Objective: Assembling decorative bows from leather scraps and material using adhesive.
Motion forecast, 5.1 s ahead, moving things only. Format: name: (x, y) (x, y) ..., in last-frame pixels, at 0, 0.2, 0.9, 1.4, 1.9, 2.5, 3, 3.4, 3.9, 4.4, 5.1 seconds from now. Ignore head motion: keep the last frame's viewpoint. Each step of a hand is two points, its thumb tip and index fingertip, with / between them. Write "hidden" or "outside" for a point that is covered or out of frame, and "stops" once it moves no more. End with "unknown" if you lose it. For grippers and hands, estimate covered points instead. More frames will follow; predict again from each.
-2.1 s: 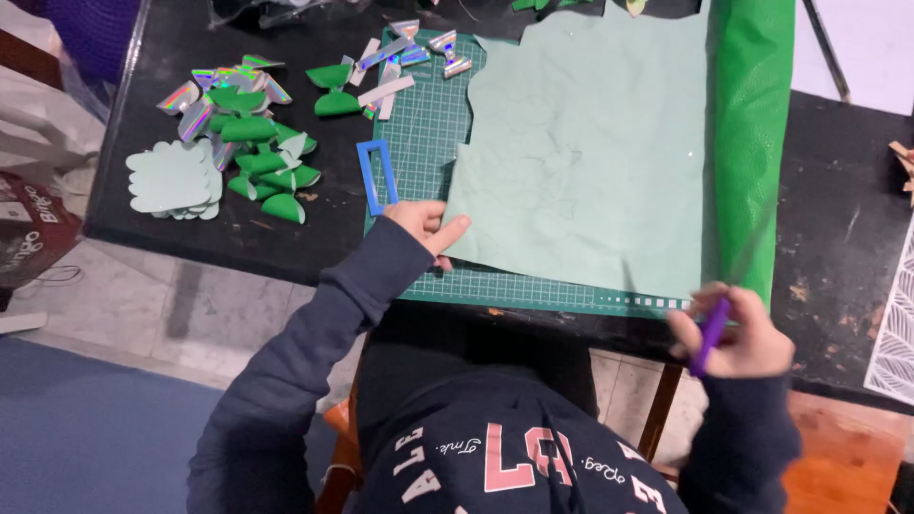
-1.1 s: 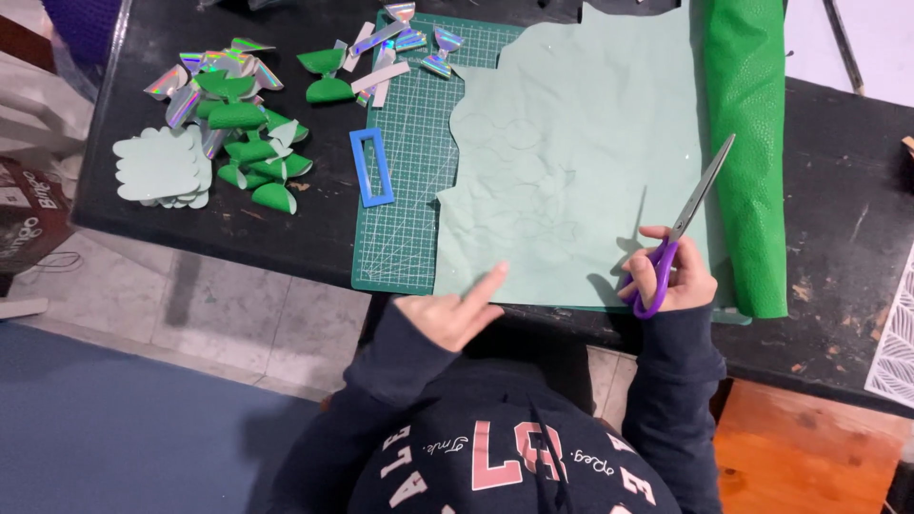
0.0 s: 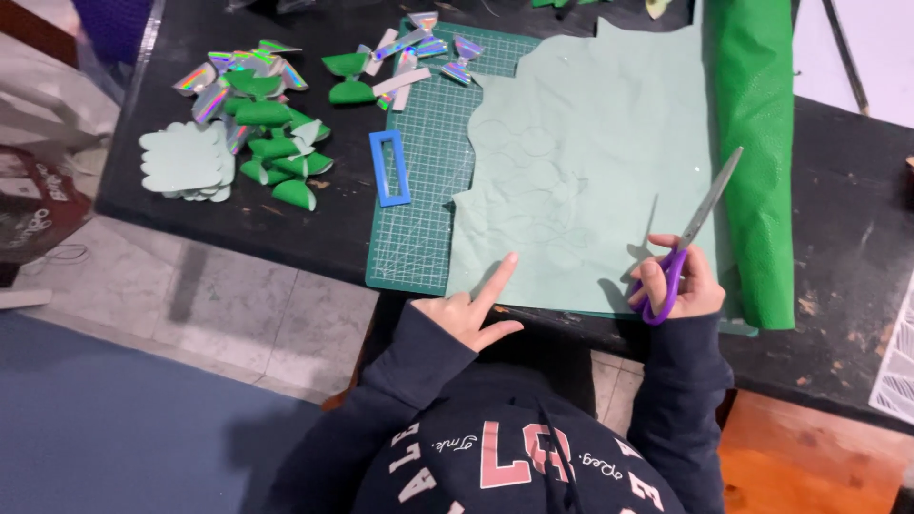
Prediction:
purple-handled scissors: (683, 247) (688, 245) (760, 242) (822, 192) (910, 218) (739, 203) (719, 220) stops
partly rolled green leather sheet: (626, 171) (626, 171) (626, 171) (664, 192) (776, 205) (788, 209) stops
left hand: (522, 326)/(510, 254) (515, 315)/(506, 254) (484, 305)/(465, 251) (481, 299)/(477, 268) (474, 311)/(479, 277) (454, 311)/(464, 275) outside outside outside outside outside
right hand: (645, 258)/(655, 238) (650, 258)/(660, 239) (710, 251)/(752, 244) (786, 236)/(833, 233) (871, 251)/outside (747, 251)/(772, 210) outside outside (613, 6)/outside (633, 18)/outside outside

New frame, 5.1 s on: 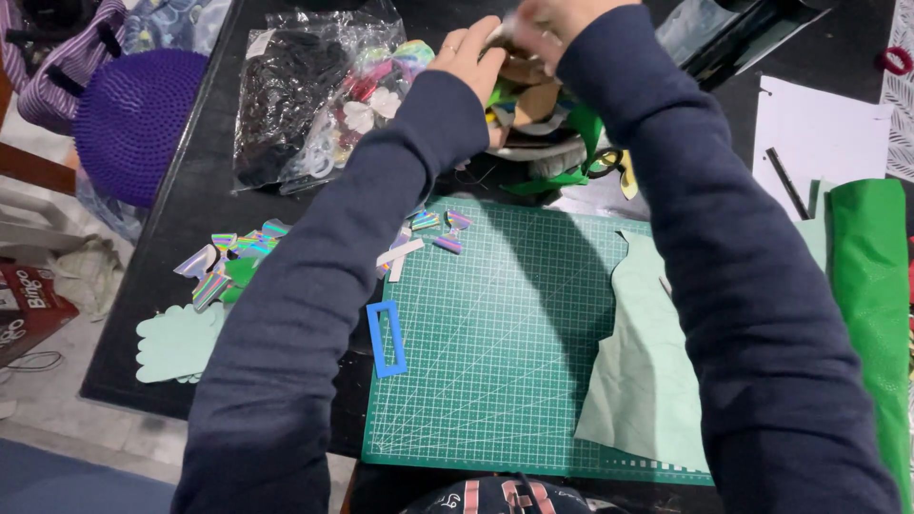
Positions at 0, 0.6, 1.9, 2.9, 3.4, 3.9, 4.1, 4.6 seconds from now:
teal glue tube: hidden hidden (611, 322) (529, 442) (538, 425) (527, 415) (523, 419) (560, 311)
small clear plastic cap: (507, 24) (615, 172) (527, 229) (522, 248) stops
left hand: (497, 128)/(500, 51) (492, 203)/(491, 156) (533, 242)/(525, 227) (477, 421)/(471, 416) (478, 416)/(478, 413) (478, 411)/(475, 403) (461, 416)/(464, 411) (335, 405)/(339, 403)
right hand: (524, 32)/(532, 26) (628, 191)/(629, 164) (586, 304)/(591, 279) (537, 416)/(533, 402) (539, 393)/(541, 377) (541, 382)/(539, 366) (540, 382)/(537, 366) (570, 308)/(584, 292)

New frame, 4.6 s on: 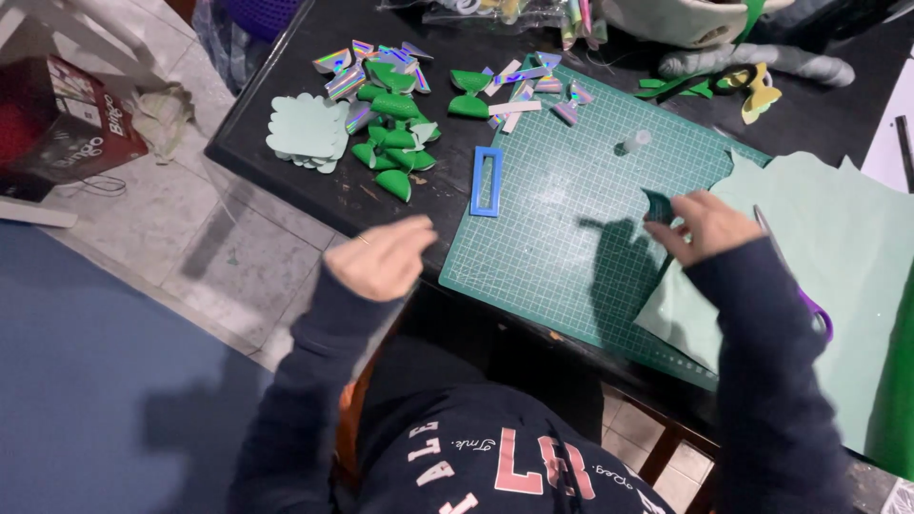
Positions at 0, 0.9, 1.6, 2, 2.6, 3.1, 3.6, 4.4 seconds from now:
teal glue tube: (663, 211) (665, 183) stops
large green bow: (468, 93) (453, 95) (591, 184) (583, 179) (576, 175) stops
large green bow: (393, 91) (398, 105) (570, 251) (566, 240) (564, 226) stops
small green bow: hidden hidden (370, 85) (370, 85) (370, 85) (370, 85) (373, 93) (642, 206)
small green bow: hidden hidden hidden hidden hidden (371, 143) (335, 180) (589, 258)
left hand: (414, 243)/(421, 239) (386, 126)/(399, 97) (553, 247)/(546, 234) (561, 267)/(572, 223) (452, 165)/(433, 134) (389, 148)/(364, 123) (325, 185)/(320, 166) (589, 269)/(595, 245)
right hand: (655, 224)/(675, 212) (454, 119)/(456, 95) (615, 191)/(624, 161) (594, 211)/(595, 184) (607, 193)/(600, 178) (483, 117)/(478, 100) (386, 89)/(365, 83) (641, 225)/(642, 202)

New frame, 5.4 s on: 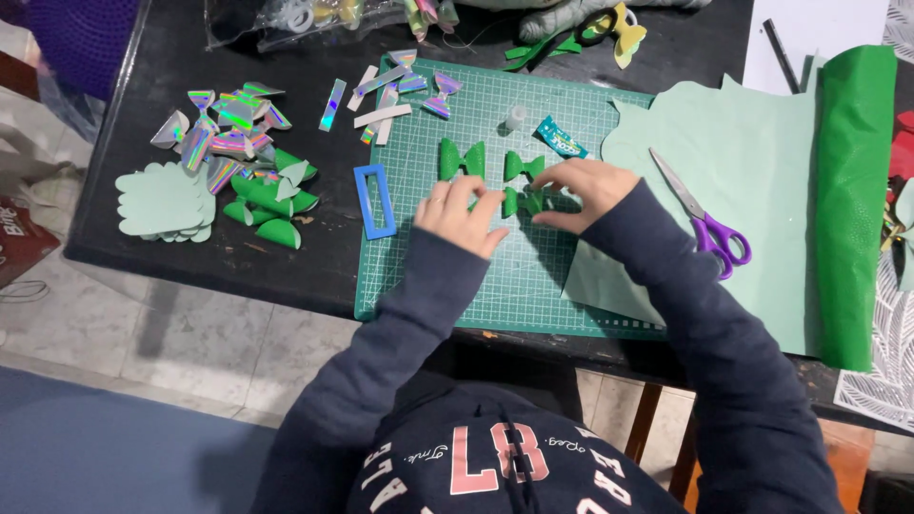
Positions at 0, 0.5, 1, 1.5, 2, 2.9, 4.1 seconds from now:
large green bow: hidden hidden (269, 196) (269, 196) (269, 196) (282, 210) (473, 268)
left hand: (505, 236)/(500, 196) (446, 338)/(449, 324) (407, 313)/(399, 287) (398, 317)/(384, 282) (398, 307)/(385, 277) (288, 221)/(267, 190) (448, 284)/(451, 257)
right hand: (538, 221)/(539, 187) (544, 188)/(541, 165) (550, 150)/(539, 149) (574, 161)/(562, 151) (588, 228)/(578, 221) (572, 233)/(564, 222) (505, 279)/(497, 252)

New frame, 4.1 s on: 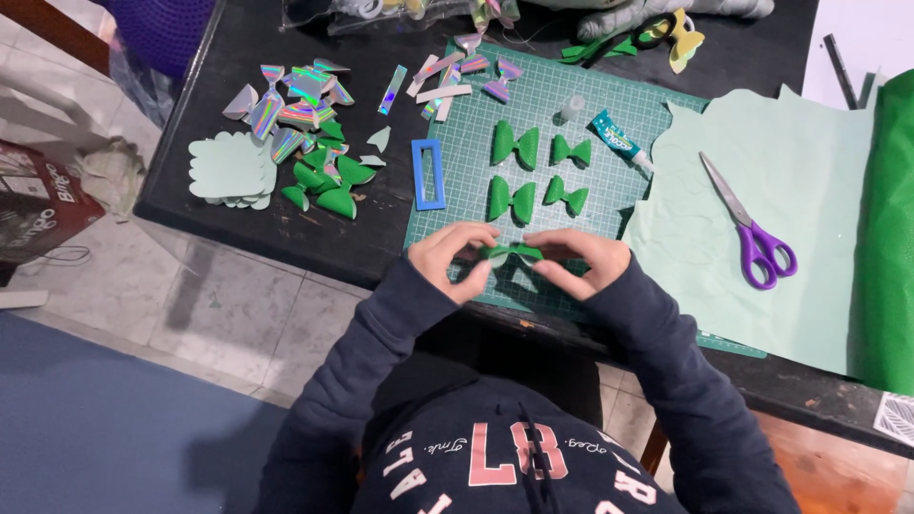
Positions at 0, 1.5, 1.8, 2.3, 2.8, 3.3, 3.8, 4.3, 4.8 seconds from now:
large green bow: (511, 253) (491, 244) stops
large green bow: (343, 190) (493, 305) (493, 297) (495, 278) stops
small green bow: hidden (314, 175) (314, 175) (314, 175) (314, 175) (321, 178) (354, 181) (563, 279) (556, 259)
small green bow: (300, 193) (300, 193) (300, 193) (300, 193) (297, 199) (318, 199) (340, 198) (545, 286) (529, 270)
holographic bow: hidden hidden hidden hidden hidden hidden (370, 155) (588, 285) (584, 269)
left hand: (485, 268)/(490, 241) (493, 306)/(495, 294) (491, 294)/(487, 277) (481, 290)/(468, 264) (320, 203)/(283, 184) (336, 180)/(310, 180) (363, 194)/(334, 187) (552, 298)/(550, 275) (536, 282)/(534, 257)
right hand: (540, 268)/(534, 241) (530, 319)/(505, 300) (524, 314)/(520, 292) (518, 302)/(520, 276) (531, 293)/(534, 283) (532, 291)/(534, 285) (561, 284)/(565, 278) (582, 299)/(584, 267) (587, 269)/(586, 249)

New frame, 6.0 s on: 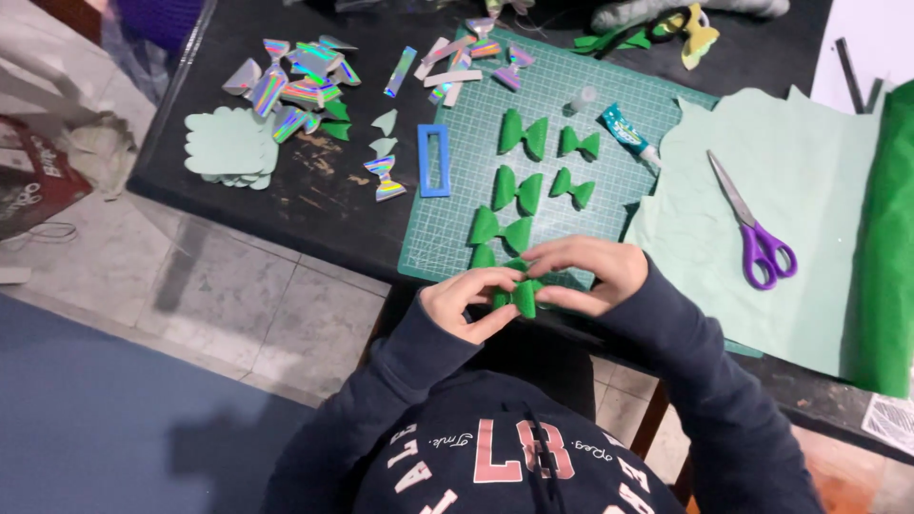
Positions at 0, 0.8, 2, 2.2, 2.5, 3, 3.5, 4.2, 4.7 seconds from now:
small green bow: (523, 278) (569, 242) (568, 234) (568, 234) (568, 234) (568, 234) (568, 234) (568, 234) hidden
small green bow: (514, 300) (451, 284) (565, 268) (567, 264) (563, 256) stops
green bow tail piece: (336, 120) (336, 120) (336, 120) (336, 120) (336, 120) (336, 120) (342, 115) (355, 138) (348, 131)
left hand: (513, 306)/(510, 279) (441, 292)/(445, 273) (440, 267)/(439, 246) (337, 186)/(333, 180) (331, 133)/(326, 106) (327, 114)/(331, 104) (338, 129)/(336, 123) (354, 143)/(345, 121) (347, 140)/(336, 129)
right hand: (542, 300)/(534, 272) (585, 260)/(595, 233) (582, 281)/(592, 269) (589, 277)/(600, 260) (520, 190)/(520, 172) (395, 116)/(378, 100) (395, 110)/(392, 93) (392, 132)/(385, 116) (408, 129)/(402, 105)

